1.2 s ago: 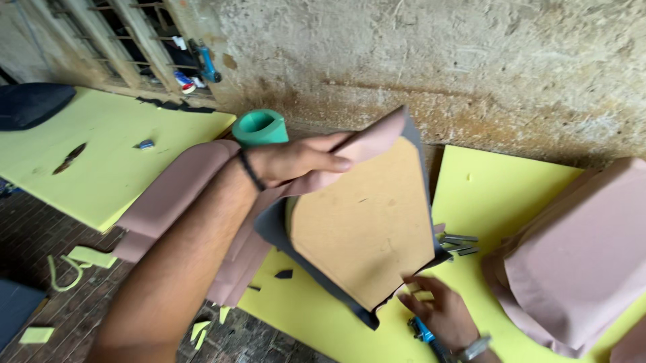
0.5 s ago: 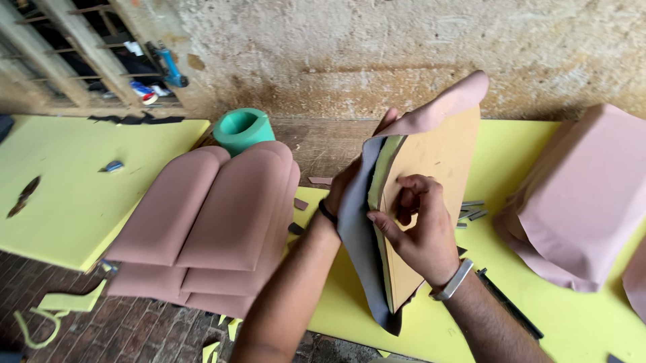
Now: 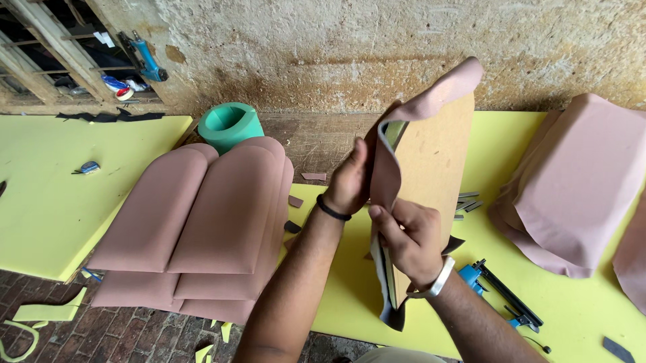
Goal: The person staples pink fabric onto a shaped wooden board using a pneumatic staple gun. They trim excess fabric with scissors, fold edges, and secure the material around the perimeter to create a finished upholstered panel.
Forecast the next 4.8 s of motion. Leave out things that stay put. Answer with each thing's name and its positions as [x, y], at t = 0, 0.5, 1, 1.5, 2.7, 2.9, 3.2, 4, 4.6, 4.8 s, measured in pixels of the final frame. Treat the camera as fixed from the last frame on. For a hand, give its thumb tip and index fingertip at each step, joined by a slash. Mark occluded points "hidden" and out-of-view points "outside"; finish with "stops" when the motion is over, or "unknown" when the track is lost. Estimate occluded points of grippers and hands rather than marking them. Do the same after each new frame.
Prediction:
wooden board with pink fabric cover: [424, 187] [406, 176] [396, 183] [397, 184] [360, 184] [383, 182] [380, 245] [369, 262] [376, 264] [375, 265]
blue pneumatic staple gun: [493, 292] [493, 292] [463, 284] [456, 244] [475, 280] [475, 280] [475, 280] [475, 280] [475, 280] [476, 272]
left hand: [363, 141]/[394, 113] [357, 158]/[363, 142] [368, 172]/[342, 136] [366, 170]/[337, 134] [308, 218]/[288, 195] [314, 255]/[307, 216] [279, 239]/[316, 224] [277, 265]/[318, 254] [312, 308]/[316, 293] [310, 309]/[312, 294]
right hand: [373, 211]/[383, 230] [385, 194]/[390, 209] [437, 290]/[450, 260] [446, 261]/[456, 250] [441, 213]/[460, 176] [403, 156]/[421, 123] [353, 231]/[354, 202] [317, 267]/[323, 289] [390, 268]/[387, 266] [457, 287]/[483, 263]

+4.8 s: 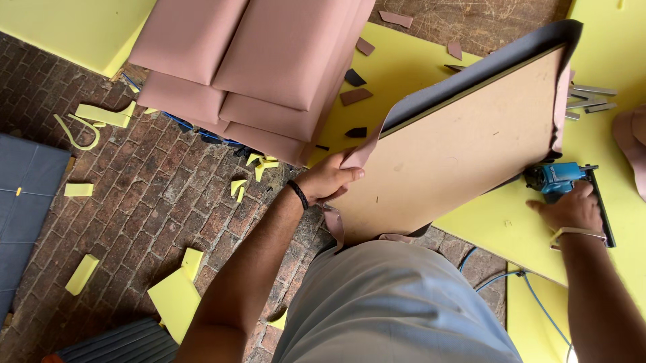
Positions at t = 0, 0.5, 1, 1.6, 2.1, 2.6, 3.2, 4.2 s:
wooden board with pink fabric cover: [454, 146] [446, 145] [452, 139] [441, 144] [488, 147] [544, 29] outside [546, 39]
blue pneumatic staple gun: [565, 188] [479, 183] [398, 183] [422, 195] [508, 185] outside outside outside
left hand: [361, 173]/[365, 159] [366, 175]/[368, 153] [364, 173]/[369, 140] [345, 178]/[346, 147] [374, 75]/[425, 71] outside outside outside
right hand: [523, 198]/[573, 181] [470, 209]/[478, 212] [409, 213]/[419, 212] [425, 222]/[444, 224] [480, 223]/[490, 197] [618, 116]/[626, 102] [559, 126]/[585, 80] outside

